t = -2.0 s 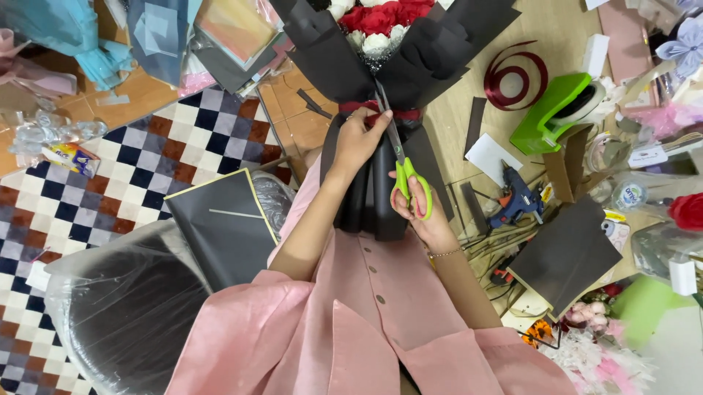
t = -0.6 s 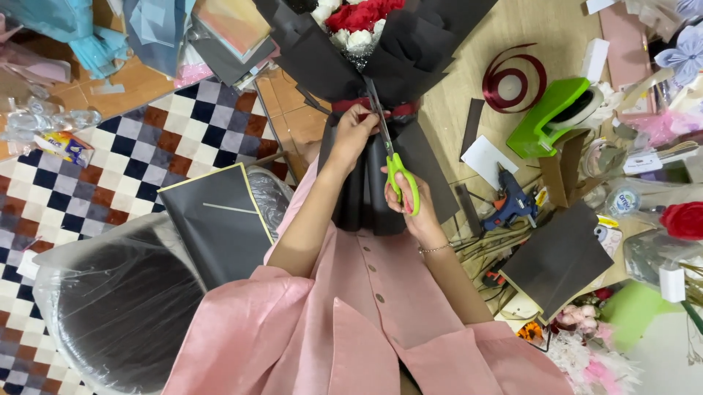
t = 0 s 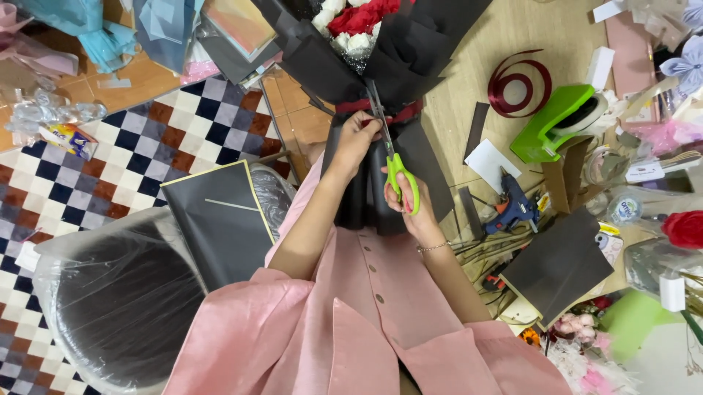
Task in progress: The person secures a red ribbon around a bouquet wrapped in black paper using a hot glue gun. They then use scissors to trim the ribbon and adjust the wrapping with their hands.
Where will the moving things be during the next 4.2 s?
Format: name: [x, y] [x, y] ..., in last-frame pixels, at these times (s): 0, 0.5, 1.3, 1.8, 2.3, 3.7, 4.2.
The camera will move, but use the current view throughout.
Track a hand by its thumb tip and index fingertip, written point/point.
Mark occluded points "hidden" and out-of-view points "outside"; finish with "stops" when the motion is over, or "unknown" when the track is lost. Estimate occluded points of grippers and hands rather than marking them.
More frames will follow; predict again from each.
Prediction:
rose bouquet wrapped in black paper: [371, 94] [373, 93] [371, 94] [371, 94] [360, 97] [352, 100] [412, 77]
green-handled scissors: [392, 157] [394, 157] [394, 154] [394, 154] [403, 169] [499, 132] [499, 132]
small red ribbon scrap: hidden hidden hidden hidden [368, 136] [351, 129] [390, 124]
left hand: [382, 120]/[379, 125] [385, 123]/[382, 127] [387, 124]/[385, 128] [385, 127]/[381, 131] [378, 124]/[373, 131] [357, 123]/[352, 128] [392, 117]/[385, 124]
right hand: [398, 171]/[383, 169] [403, 171]/[385, 169] [406, 169]/[383, 168] [407, 170]/[384, 169] [416, 185]/[393, 181] [409, 194]/[402, 187] [446, 207]/[435, 198]

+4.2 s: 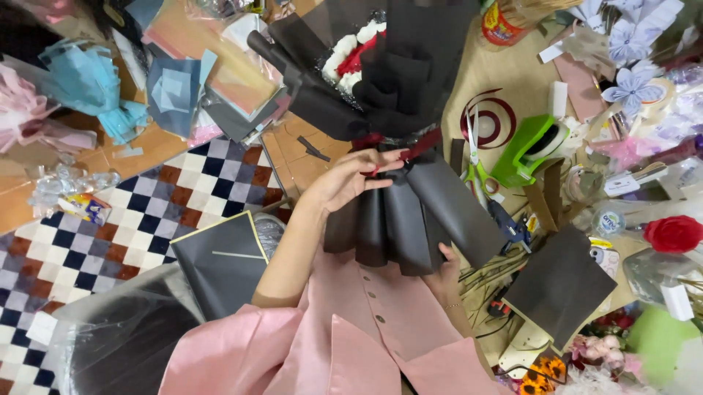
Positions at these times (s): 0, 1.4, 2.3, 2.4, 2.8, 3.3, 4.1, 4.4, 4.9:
rose bouquet wrapped in black paper: [390, 129] [422, 94] [414, 94] [413, 90] [412, 92] [411, 93] [408, 99] [405, 98] [415, 98]
small red ribbon scrap: [371, 172] [415, 150] [366, 144] [367, 141] [367, 143] [368, 143] [356, 134] [351, 149] [419, 153]
left hand: [373, 166]/[368, 172] [418, 142]/[416, 149] [366, 138]/[367, 144] [367, 135]/[368, 141] [369, 136]/[371, 142] [370, 138]/[372, 143] [355, 129]/[355, 136] [350, 140]/[352, 150] [425, 196]/[434, 192]
right hand: [440, 239]/[429, 232] [434, 137]/[436, 127] [432, 146]/[424, 125] [428, 147]/[422, 125] [424, 145]/[417, 124] [423, 143]/[417, 124] [414, 126]/[416, 127] [409, 140]/[409, 140] [438, 209]/[430, 199]

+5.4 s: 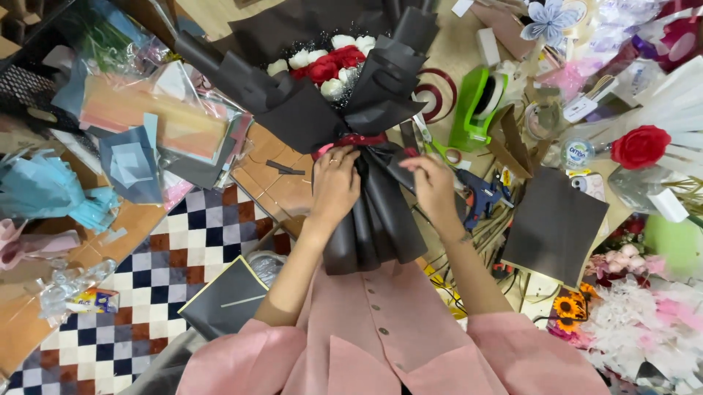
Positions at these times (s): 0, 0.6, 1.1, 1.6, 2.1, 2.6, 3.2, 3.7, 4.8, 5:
rose bouquet wrapped in black paper: [351, 125] [350, 125] [356, 130] [360, 136] [362, 145] [355, 149] [356, 154] stops
left hand: [353, 170]/[359, 154] [352, 168]/[353, 139] [303, 190]/[288, 176] [385, 210]/[377, 189] [391, 213]/[393, 200] [364, 186]/[364, 183] [407, 239]/[405, 226] [400, 253]/[406, 242] [395, 255]/[399, 245] [404, 260]/[409, 250]
right hand: [418, 168]/[403, 165] [375, 151]/[380, 150] [605, 196]/[668, 163] [407, 187]/[411, 186] [487, 231]/[485, 231] [446, 240]/[458, 261] [429, 249]/[438, 262] [460, 231]/[457, 248] [477, 169]/[482, 159] [482, 149]/[485, 150]

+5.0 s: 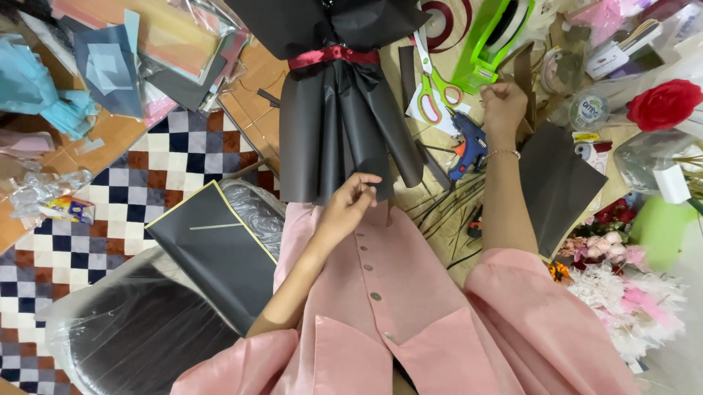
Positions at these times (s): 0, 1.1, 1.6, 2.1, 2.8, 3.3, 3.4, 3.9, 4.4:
rose bouquet wrapped in black paper: [334, 60] [338, 63] [332, 64] [325, 86] [330, 97] [338, 95] [338, 95] [337, 98] [337, 102]
left hand: [371, 191]/[379, 181] [415, 206]/[405, 182] [417, 218]/[413, 197] [384, 212]/[389, 207] [393, 198]/[396, 209] [393, 200]/[398, 210] [392, 200]/[398, 208] [398, 229]/[394, 212] [381, 214]/[391, 201]
right hand: [485, 87]/[489, 90] [408, 181]/[409, 185] [401, 182]/[404, 187] [394, 194]/[399, 201] [399, 202]/[403, 212] [396, 203]/[398, 208] [396, 204]/[397, 208] [396, 206]/[394, 205] [401, 202]/[396, 203]

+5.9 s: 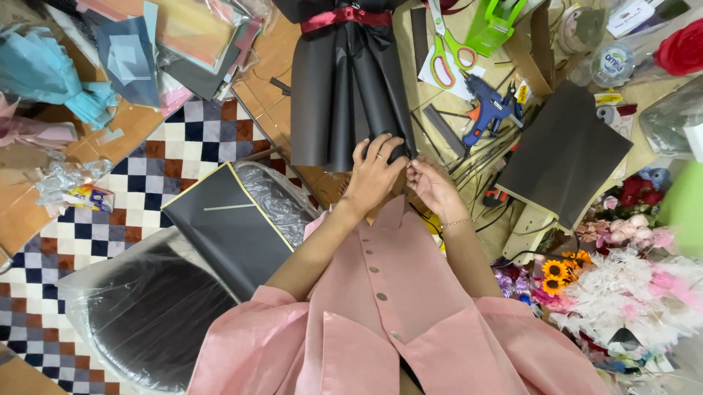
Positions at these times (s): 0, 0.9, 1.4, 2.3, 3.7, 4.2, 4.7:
piece of clear tape: hidden hidden hidden hidden [412, 162] [440, 155] [441, 151]
left hand: [403, 161]/[402, 164] [388, 163]/[396, 159] [389, 163]/[397, 160] [362, 161]/[372, 128] [369, 173]/[380, 131] [430, 161]/[427, 156] [437, 160]/[422, 153]
right hand: [410, 160]/[414, 162] [406, 166]/[405, 165] [400, 164]/[401, 165] [397, 170]/[402, 162] [423, 165]/[422, 159] [440, 157]/[445, 149] [445, 147]/[450, 141]

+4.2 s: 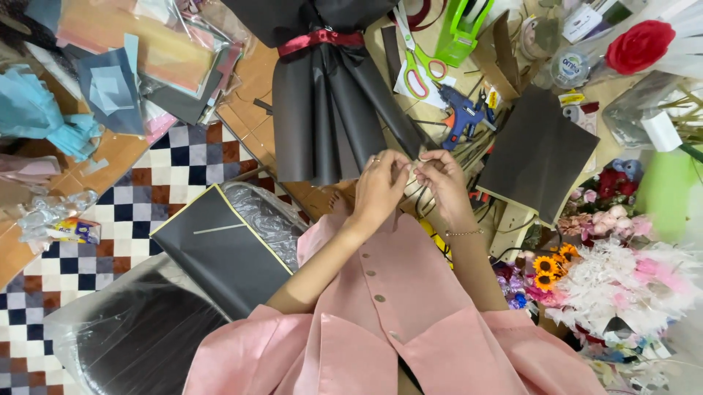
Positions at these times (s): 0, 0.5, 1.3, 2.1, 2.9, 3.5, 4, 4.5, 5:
rose bouquet wrapped in black paper: [323, 50] [319, 48] [324, 50] [324, 51] [322, 61] [322, 61] [331, 81] [330, 85] [333, 87]
piece of clear tape: [418, 162] [419, 159] [416, 158] [453, 96] [402, 206] [401, 193] [401, 182] [393, 173] [395, 175]
left hand: [409, 169]/[406, 165] [417, 167]/[402, 162] [407, 166]/[399, 167] [407, 176]/[398, 186] [402, 211]/[400, 212] [382, 171]/[384, 170] [379, 183]/[378, 182] [386, 168]/[393, 175] [396, 177]/[398, 176]
right hand: [418, 164]/[423, 157] [422, 155]/[427, 148] [418, 155]/[421, 144] [459, 101]/[458, 85] [403, 214]/[402, 208] [418, 159]/[430, 159] [403, 164]/[421, 160] [393, 165]/[410, 162] [405, 168]/[414, 165]

